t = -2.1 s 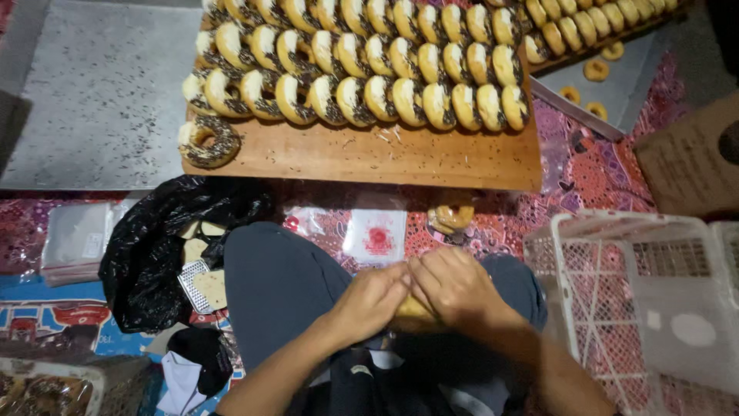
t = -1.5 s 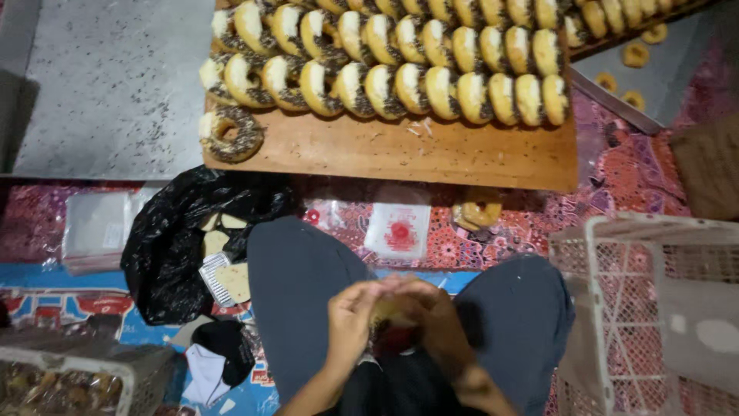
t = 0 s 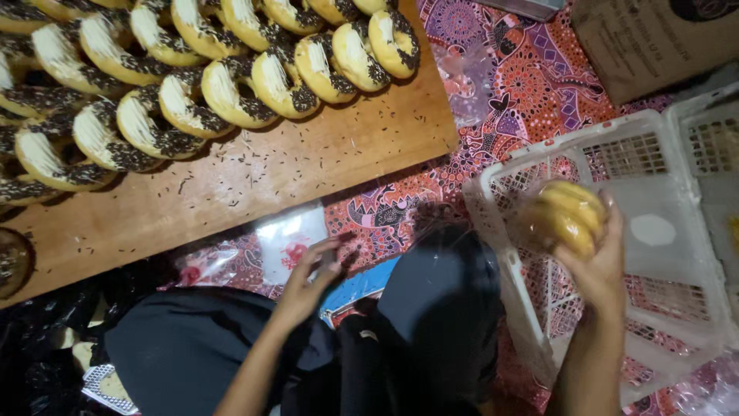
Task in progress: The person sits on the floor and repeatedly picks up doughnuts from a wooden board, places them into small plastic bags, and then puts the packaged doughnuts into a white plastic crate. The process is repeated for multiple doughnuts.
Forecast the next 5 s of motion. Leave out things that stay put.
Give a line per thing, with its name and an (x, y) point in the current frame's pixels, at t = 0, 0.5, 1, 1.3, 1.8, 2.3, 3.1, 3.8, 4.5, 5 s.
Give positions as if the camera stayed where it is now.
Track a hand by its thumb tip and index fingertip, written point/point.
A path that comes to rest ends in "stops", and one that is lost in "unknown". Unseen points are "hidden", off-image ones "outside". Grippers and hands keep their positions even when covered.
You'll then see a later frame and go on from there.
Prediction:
bagged doughnut: (572, 211) (510, 200) stops
bagged doughnut: (554, 229) (491, 209) stops
doughnut with sprinkles and cheese: (9, 263) (9, 263) (9, 263) (9, 263) (105, 246) (142, 248) (217, 297) outside (120, 351) (223, 325)
clear plastic bag with red logo: hidden hidden (285, 274) (166, 315) (64, 393) (113, 320) (213, 307) outside (116, 359) (223, 328)
left hand: (338, 271)/(339, 248) (270, 275)/(248, 243) (265, 272)/(229, 235) (121, 336)/(130, 310) (32, 403)/(40, 383) (64, 349)/(88, 313) (194, 328)/(225, 300) outside outside (184, 382)/(193, 360)
right hand: (550, 245)/(587, 205) (393, 226)/(404, 202) (254, 266)/(254, 249) (137, 405)/(126, 349) (100, 274)/(86, 206) (98, 295)/(140, 250) (216, 394)/(233, 338) (347, 355)/(303, 319) (164, 359)/(166, 348) (233, 321)/(232, 305)

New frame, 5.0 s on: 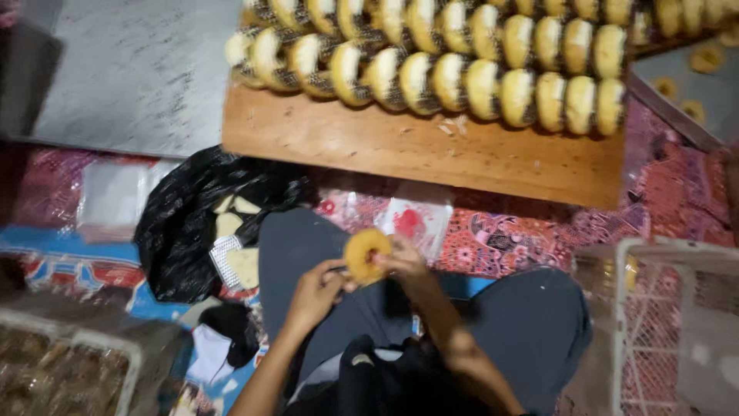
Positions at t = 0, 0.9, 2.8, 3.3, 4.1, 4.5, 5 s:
doughnut with sprinkles and cheese: (368, 255) (519, 226) stops
doughnut with sprinkles and cheese: (610, 106) (610, 106) (610, 106) (587, 194) (496, 254) (503, 268) (482, 257)
clear plastic bag with red logo: (368, 258) (517, 229) stops
clear plastic bag with red logo: hidden hidden (404, 207) (393, 217) (458, 233) (465, 235) (481, 253)
left hand: (337, 279)/(344, 268) (429, 243)/(419, 202) (391, 194)/(412, 192) (379, 197)/(399, 195) (460, 219)/(482, 204) (477, 245)/(477, 216) (476, 255)/(462, 226)
right hand: (391, 254)/(390, 242) (420, 216)/(427, 193) (608, 194)/(625, 176) (597, 204)/(679, 175) (492, 296)/(612, 276) (503, 311)/(632, 288) (523, 305)/(555, 290)

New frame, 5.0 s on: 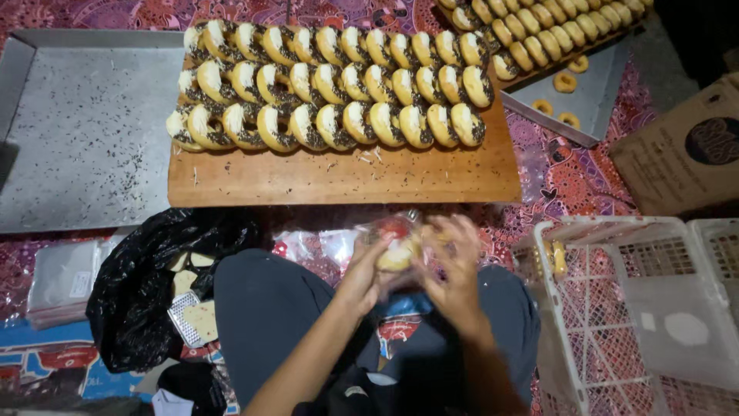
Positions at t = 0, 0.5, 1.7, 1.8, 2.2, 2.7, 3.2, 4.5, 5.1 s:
doughnut with sprinkles and cheese: (395, 247) (416, 328) (288, 286) (315, 276) (432, 226) (446, 225) stops
doughnut with sprinkles and cheese: (468, 124) (468, 124) (468, 124) (468, 124) (468, 124) (468, 124) (470, 127) (368, 235) (413, 325)
clear plastic bag with red logo: (393, 243) (417, 326) (289, 290) (315, 279) (433, 228) (446, 226) stops
clear plastic bag with red logo: hidden hidden hidden hidden hidden (347, 247) (319, 243) (364, 235) (413, 322)
left hand: (385, 243)/(373, 226) (400, 300)/(409, 300) (273, 305)/(272, 298) (288, 302)/(289, 290) (330, 233)/(327, 226) (335, 230)/(319, 231) (302, 236)/(321, 230) (365, 231)/(385, 231) (399, 292)/(411, 290)
right hand: (418, 264)/(428, 238) (431, 299)/(435, 285) (323, 287)/(326, 277) (342, 285)/(344, 277) (423, 213)/(432, 212) (344, 259)/(350, 261) (462, 130)/(511, 124) (377, 277)/(438, 213) (424, 298)/(418, 280)

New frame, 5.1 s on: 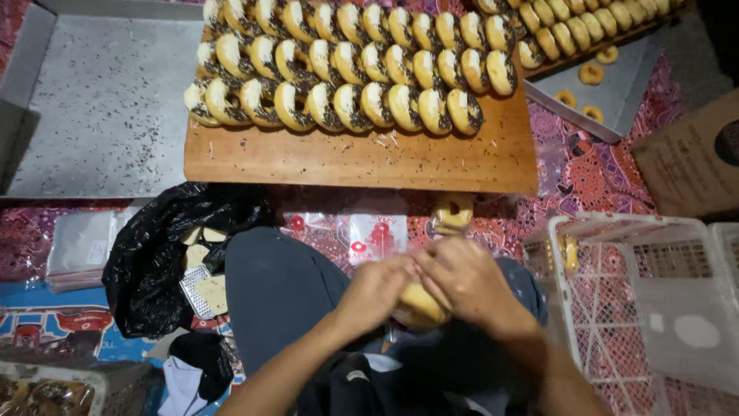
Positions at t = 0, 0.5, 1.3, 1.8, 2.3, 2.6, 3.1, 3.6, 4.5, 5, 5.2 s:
doughnut with sprinkles and cheese: (450, 222) (450, 222) (450, 222) (529, 238) (621, 257) (582, 243) stops
doughnut with sprinkles and cheese: (454, 211) (454, 211) (454, 211) (539, 232) (633, 255) (593, 241) stops
doughnut with sprinkles and cheese: (420, 303) (397, 336) (303, 249) (449, 215) (647, 258) (603, 239) (605, 248) stops
doughnut with sprinkles and cheese: (464, 112) (464, 112) (464, 112) (464, 112) (464, 112) (464, 112) (464, 112) (464, 112) (464, 112) (465, 108) (472, 143)
clear plastic bag with red logo: (450, 223) (450, 223) (450, 223) (527, 234) (625, 248) (584, 235) hidden hidden hidden hidden hidden
clear plastic bag with red logo: (454, 213) (454, 213) (454, 213) (536, 226) (638, 243) (595, 232) hidden hidden hidden hidden hidden
clear plastic bag with red logo: (420, 300) (398, 332) (304, 246) (454, 208) (653, 240) (605, 228) hidden hidden hidden hidden hidden
clear plastic bag with red logo: hidden hidden hidden hidden hidden hidden hidden (355, 225) (379, 227) (333, 206) (314, 218)
left hand: (407, 270)/(419, 268) (397, 312)/(422, 314) (286, 257)/(286, 255) (440, 197)/(441, 192) (432, 236)/(432, 222) (359, 227)/(355, 214) (343, 242)/(342, 211) (326, 202)/(313, 190) (370, 218)/(348, 193) (316, 198)/(335, 194) (300, 207)/(322, 204)
right hand: (432, 277)/(427, 258) (398, 350)/(387, 322) (341, 244)/(341, 238) (469, 192)/(465, 186) (636, 248)/(675, 226) (583, 223)/(587, 220) (352, 231)/(354, 223) (358, 214)/(358, 212) (397, 242)/(393, 232) (454, 107)/(515, 101) (466, 169)/(517, 132)

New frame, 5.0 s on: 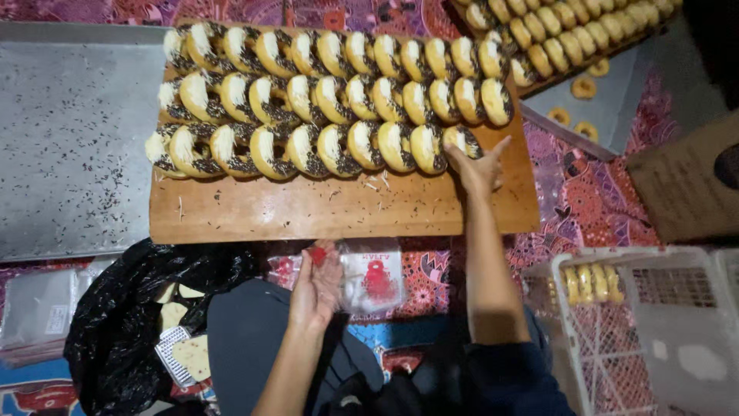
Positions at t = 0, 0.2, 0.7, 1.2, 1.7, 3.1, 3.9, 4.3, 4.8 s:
doughnut with sprinkles and cheese: (462, 147) (472, 190) (456, 300) (404, 293) (414, 377) (288, 315) (429, 257) (435, 253) (435, 253)
clear plastic bag with red logo: (320, 263) (298, 277) (363, 260) (398, 284) (412, 360) (290, 313) (429, 257) (435, 254) (435, 254)
left hand: (300, 256)/(322, 248) (283, 265)/(307, 258) (343, 251)/(366, 242) (404, 294)/(410, 280) (403, 351)/(416, 348) (248, 341)/(248, 335) (353, 300)/(334, 267) (362, 293)/(345, 250) (357, 295)/(344, 252)
right hand: (452, 149)/(516, 139) (467, 221)/(523, 180) (449, 328)/(545, 279) (419, 360)/(504, 300) (437, 372)/(423, 346) (313, 310)/(307, 311) (416, 246)/(422, 234) (355, 268)/(352, 248) (346, 262)/(350, 234)

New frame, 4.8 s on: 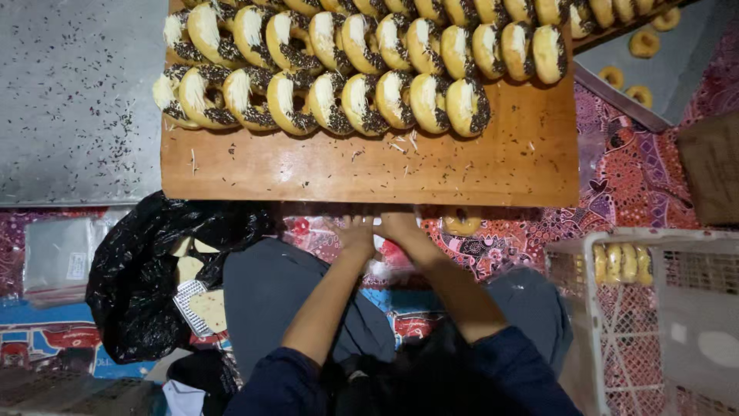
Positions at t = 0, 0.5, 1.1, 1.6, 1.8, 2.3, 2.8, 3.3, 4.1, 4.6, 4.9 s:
doughnut with sprinkles and cheese: (468, 107) (468, 107) (468, 107) (468, 107) (468, 107) (468, 107) (493, 162) (452, 284) (435, 309) (430, 371) (426, 386)
clear plastic bag with red logo: hidden hidden (382, 264) (418, 298) (402, 308) (318, 227) (306, 233) (398, 246) (436, 314) (436, 383) (427, 394)
left hand: (380, 261)/(369, 216) (374, 256)/(352, 228) (354, 258)/(353, 243) (401, 262)/(409, 264) (403, 270)/(412, 275) (305, 209)/(326, 200) (288, 218)/(312, 205) (371, 229)/(398, 219) (441, 325)/(437, 284) (438, 395)/(447, 377) (417, 403)/(454, 375)
right hand: (371, 226)/(376, 198) (385, 244)/(391, 232) (406, 254)/(402, 244) (457, 320)/(462, 301) (399, 334)/(400, 316) (444, 187)/(479, 167) (485, 196)/(555, 165) (440, 310)/(565, 258) (463, 290)/(456, 286) (489, 333)/(493, 303) (427, 406)/(418, 371)

